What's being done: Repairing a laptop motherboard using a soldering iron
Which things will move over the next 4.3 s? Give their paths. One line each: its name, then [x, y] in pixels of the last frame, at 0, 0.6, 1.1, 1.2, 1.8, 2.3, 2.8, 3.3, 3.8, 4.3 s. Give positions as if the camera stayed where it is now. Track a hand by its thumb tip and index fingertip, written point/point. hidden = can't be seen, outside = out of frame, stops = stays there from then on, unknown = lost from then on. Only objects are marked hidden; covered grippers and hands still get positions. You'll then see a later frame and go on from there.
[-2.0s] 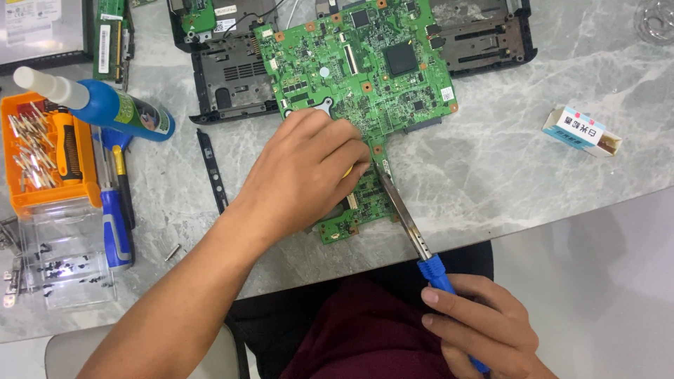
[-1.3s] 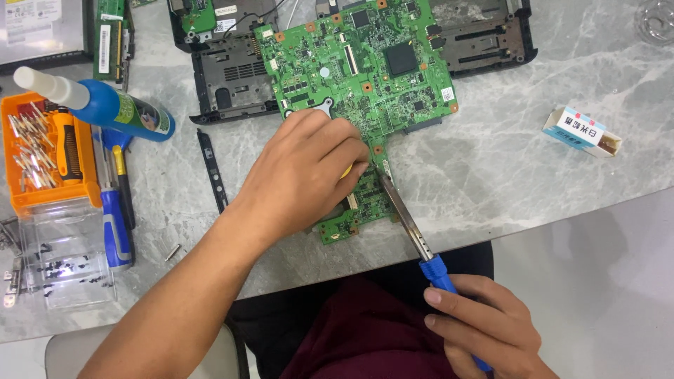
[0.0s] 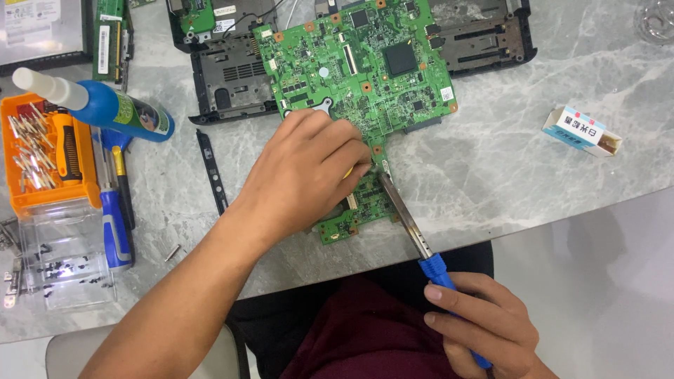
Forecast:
yellow solder spool: [348, 172] [337, 168] [330, 167] stops
left hand: [368, 156]/[361, 160] [362, 160]/[355, 157] [352, 157]/[344, 156] stops
right hand: [451, 311]/[428, 319] [451, 319]/[433, 322] [449, 318]/[430, 326] [452, 317]/[429, 325] [441, 321]/[433, 309] [457, 320]/[430, 321] [459, 320]/[433, 326] [456, 317]/[431, 324] [452, 315]/[429, 326] [445, 316]/[432, 319]

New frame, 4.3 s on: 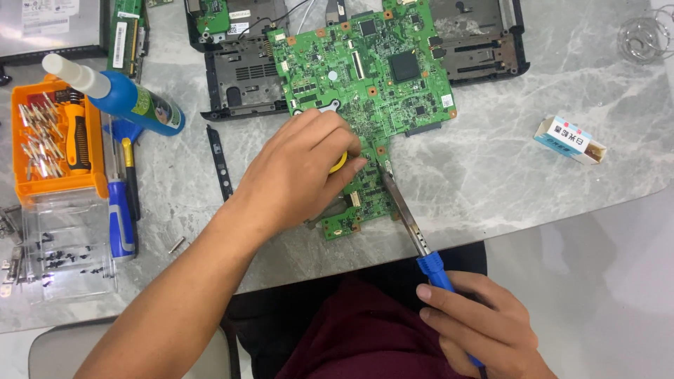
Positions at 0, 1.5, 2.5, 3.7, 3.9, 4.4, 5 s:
blue-handled soldering iron: [428, 259] [433, 260] [434, 255] [423, 258] [421, 257] [436, 254] [480, 241]
yellow solder spool: [338, 162] [338, 162] [337, 162] [338, 162] [338, 161] [337, 161] [300, 153]
left hand: [362, 158]/[350, 157] [361, 160]/[346, 158] [361, 159]/[347, 159] [361, 158]/[349, 158] [361, 159]/[348, 157] [362, 160]/[348, 158] [338, 153]/[326, 128]
right hand: [443, 310]/[431, 314] [456, 309]/[430, 316] [460, 307]/[435, 313] [437, 305]/[416, 311] [433, 302]/[416, 310] [448, 307]/[426, 314] [484, 293]/[462, 294]

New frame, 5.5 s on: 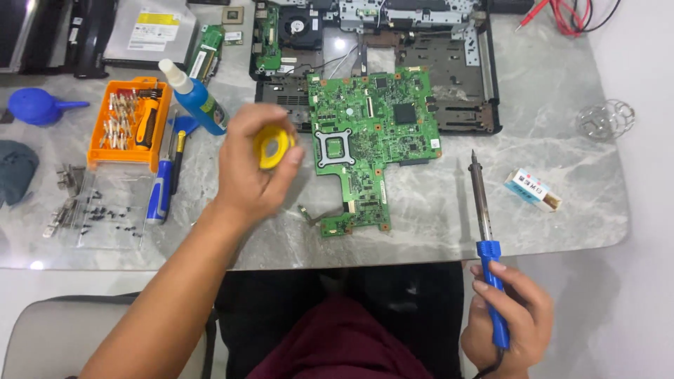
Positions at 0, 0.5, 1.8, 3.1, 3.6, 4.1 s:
blue-handled soldering iron: [488, 248] [654, 267] [502, 247] [527, 279] [559, 286] outside
yellow solder spool: [272, 146] [238, 235] stops
green laptop motherboard: [373, 137] [373, 137] [372, 139] [370, 128] [375, 134] [442, 217]
left hand: [298, 148]/[281, 118] [260, 227]/[243, 208] [363, 241]/[333, 199] [352, 205]/[339, 174] [344, 227]/[330, 182] [284, 247]/[291, 215]
right hand: [486, 288]/[475, 285] [668, 305]/outside [508, 316]/[485, 297] [538, 358]/[514, 324] [565, 351]/[535, 337] [638, 338]/[660, 351]

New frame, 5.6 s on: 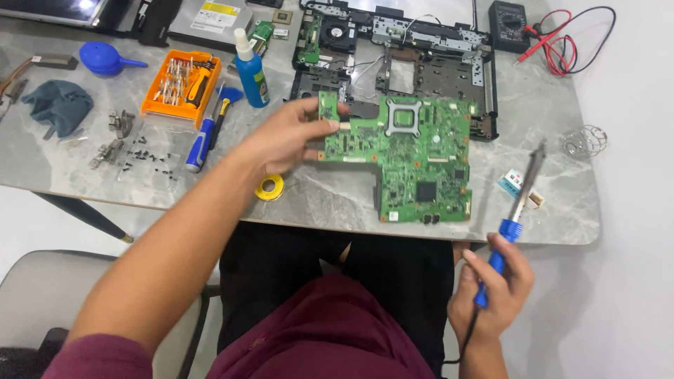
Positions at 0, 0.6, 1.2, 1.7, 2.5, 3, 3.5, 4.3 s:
blue-handled soldering iron: [512, 225] [499, 229] [479, 229] [462, 229] [430, 244] [440, 234] [401, 236] [421, 219]
yellow solder spool: [269, 186] [269, 186] [269, 186] [267, 184] [291, 207] [308, 253] [353, 293] [361, 283]
green laptop motherboard: [409, 156] [396, 147] stops
left hand: [336, 126]/[349, 113] [338, 106]/[312, 91] [333, 107]/[321, 76] [290, 196]/[285, 154] [309, 199]/[313, 201] [338, 243]/[345, 249] [364, 302]/[374, 302] [379, 287]/[379, 285]
right hand: [472, 262]/[467, 257] [462, 270]/[456, 261] [450, 270]/[443, 262] [440, 277]/[432, 266] [427, 294]/[418, 283] [426, 290]/[414, 281] [382, 305]/[377, 294] [388, 273]/[382, 273]

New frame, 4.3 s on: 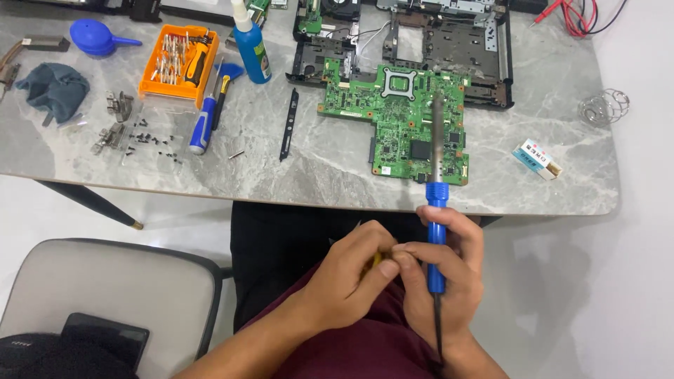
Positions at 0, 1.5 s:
blue-handled soldering iron: [437, 192] [452, 206]
yellow solder spool: [376, 259] [358, 124]
left hand: [396, 262]/[394, 261] [382, 107]/[381, 104]
right hand: [404, 248]/[398, 249] [445, 243]/[449, 235]

